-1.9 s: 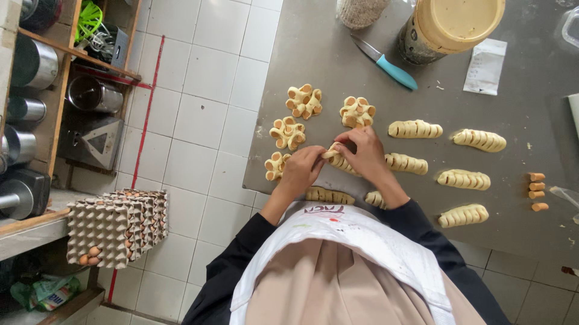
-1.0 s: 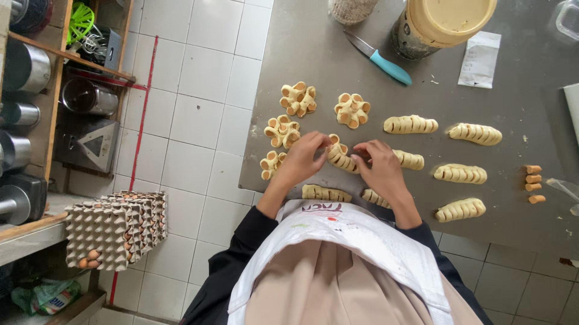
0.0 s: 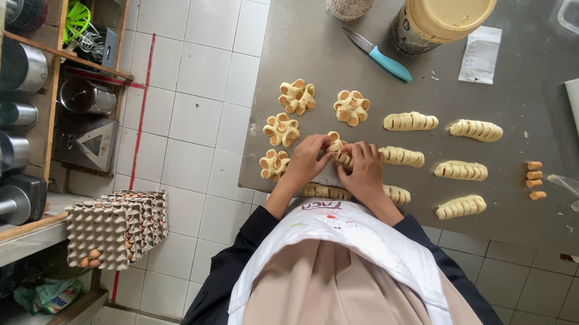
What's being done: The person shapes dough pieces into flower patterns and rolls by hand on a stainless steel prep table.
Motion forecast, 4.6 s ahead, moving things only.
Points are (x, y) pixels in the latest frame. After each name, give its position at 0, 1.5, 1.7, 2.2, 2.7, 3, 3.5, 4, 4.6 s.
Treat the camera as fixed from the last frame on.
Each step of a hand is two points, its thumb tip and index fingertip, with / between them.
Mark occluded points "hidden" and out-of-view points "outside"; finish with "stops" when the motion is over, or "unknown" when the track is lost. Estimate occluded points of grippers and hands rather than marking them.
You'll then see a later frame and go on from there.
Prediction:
sliced sausage dough roll: (340, 152) (353, 155) (348, 153) (341, 151) stops
left hand: (334, 153)/(330, 142) (349, 163)/(348, 148) (355, 169)/(344, 140) (336, 165)/(328, 158) (335, 161)/(330, 151) (335, 162)/(330, 152) (332, 158)/(331, 149) (330, 165)/(334, 154) (327, 172)/(334, 162)
right hand: (339, 165)/(346, 153) (367, 159)/(358, 147) (363, 151)/(358, 143) (362, 137)/(358, 133) (352, 163)/(351, 161) (350, 161)/(351, 161) (345, 154)/(349, 153) (344, 156)/(349, 157) (347, 159)/(360, 160)

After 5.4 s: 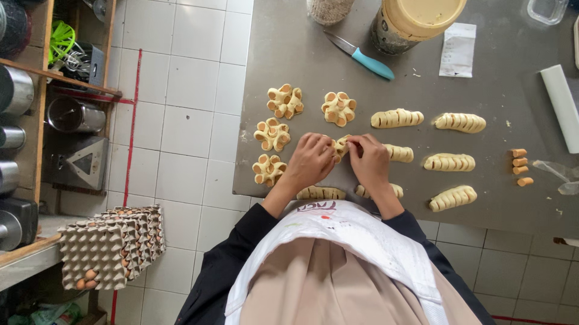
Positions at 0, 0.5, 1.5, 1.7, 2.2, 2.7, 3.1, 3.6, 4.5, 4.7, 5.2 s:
left hand: (335, 159)/(333, 150) (331, 162)/(330, 153) (336, 165)/(337, 158) (339, 167)/(343, 155) (328, 141)/(330, 133) (340, 141)/(338, 130) (334, 132)/(334, 125) (330, 135)/(329, 128) (319, 143)/(314, 139) (317, 147)/(312, 140) (319, 161)/(324, 151)
right hand: (349, 144)/(349, 142) (339, 159)/(343, 149) (343, 153)/(346, 151) (346, 153)/(350, 152) (347, 137)/(351, 135) (350, 141)/(347, 130) (344, 152)/(343, 142) (340, 144)/(343, 140) (339, 150)/(345, 145) (337, 150)/(341, 147) (339, 159)/(336, 151)

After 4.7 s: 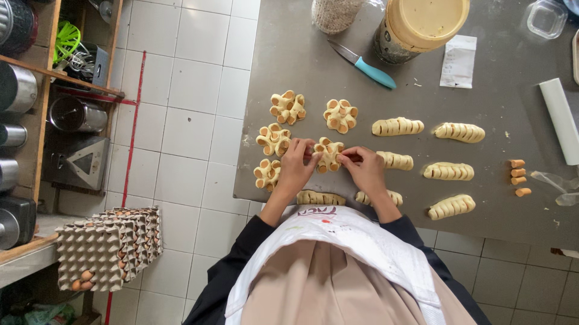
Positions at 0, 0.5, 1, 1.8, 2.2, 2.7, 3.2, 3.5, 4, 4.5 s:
sliced sausage dough roll: (321, 199) (321, 199) (321, 199) (321, 199) (321, 199) (321, 199) (321, 199) (321, 199) (321, 199) (299, 200)
left hand: (318, 154)/(314, 147) (321, 167)/(325, 157) (323, 168)/(321, 152) (322, 169)/(319, 153) (314, 151)/(309, 142) (322, 156)/(314, 140) (312, 150)/(309, 142) (312, 167)/(308, 147) (296, 206)/(297, 180) (288, 201)/(299, 188)
right hand: (339, 156)/(342, 153) (340, 165)/(338, 158) (335, 161)/(328, 148) (323, 152)/(329, 145) (337, 155)/(332, 148) (330, 152)/(340, 133) (344, 152)/(344, 140) (319, 168)/(326, 167) (326, 201)/(322, 184) (296, 210)/(298, 189)

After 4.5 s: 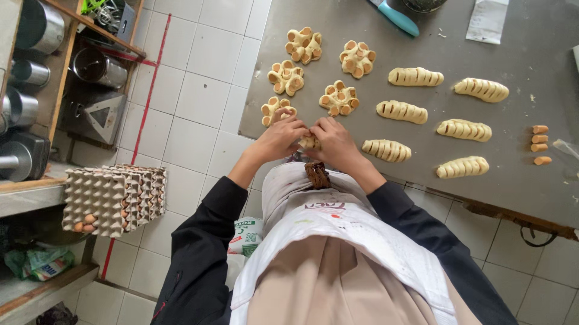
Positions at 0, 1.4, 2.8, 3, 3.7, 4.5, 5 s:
sliced sausage dough roll: (309, 142) (320, 139) (337, 140) (334, 141) (337, 140) stops
left hand: (297, 148)/(310, 135) (316, 142)/(315, 132) (328, 128)/(330, 108) (321, 146)/(328, 130) (327, 127)/(319, 124) (329, 145)/(325, 136) (333, 140)/(326, 135)
right hand: (305, 156)/(310, 133) (324, 136)/(321, 128) (333, 130)/(339, 121) (335, 128)/(338, 124) (348, 159)/(352, 139) (356, 132)/(351, 125) (356, 147)/(357, 134)

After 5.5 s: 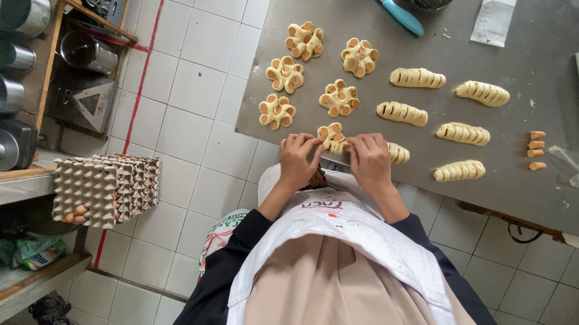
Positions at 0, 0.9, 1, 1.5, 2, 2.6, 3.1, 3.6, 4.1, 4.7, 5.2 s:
sliced sausage dough roll: (333, 141) (322, 140) (322, 141) (323, 140) (323, 139) (322, 138) (321, 139) stops
left hand: (321, 150)/(320, 141) (312, 150)/(311, 145) (312, 149)/(310, 144) (317, 150)/(312, 144) (318, 153)/(311, 142) (312, 147)/(310, 142) (312, 146)/(309, 141) (308, 152)/(308, 142) (306, 150)/(306, 136) (308, 142)/(302, 138) (303, 141)/(295, 138)
right hand: (353, 149)/(350, 141) (317, 155)/(315, 151) (319, 157)/(316, 152) (324, 154)/(327, 146) (332, 152)/(332, 144) (317, 152)/(316, 148) (319, 153)/(316, 148) (330, 151)/(335, 148) (336, 147)/(334, 142) (336, 149)/(334, 144) (339, 143)/(342, 129)

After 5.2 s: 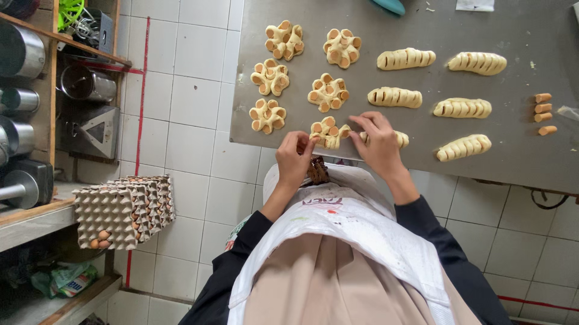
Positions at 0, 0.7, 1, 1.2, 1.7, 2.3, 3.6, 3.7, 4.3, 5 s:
left hand: (316, 138)/(307, 137) (331, 151)/(324, 147) (327, 150)/(325, 141) (326, 151)/(325, 140) (322, 152)/(323, 143) (332, 148)/(326, 138) (331, 158)/(332, 144) (335, 161)/(334, 148) (315, 133)/(312, 121) (307, 140)/(302, 130)
right hand: (353, 135)/(354, 121) (351, 134)/(354, 131) (340, 148)/(341, 141) (347, 147)/(346, 138) (345, 149)/(346, 135) (343, 143)/(344, 136) (344, 140)/(348, 133) (349, 138)/(350, 124) (345, 130)/(346, 115) (337, 146)/(343, 119)

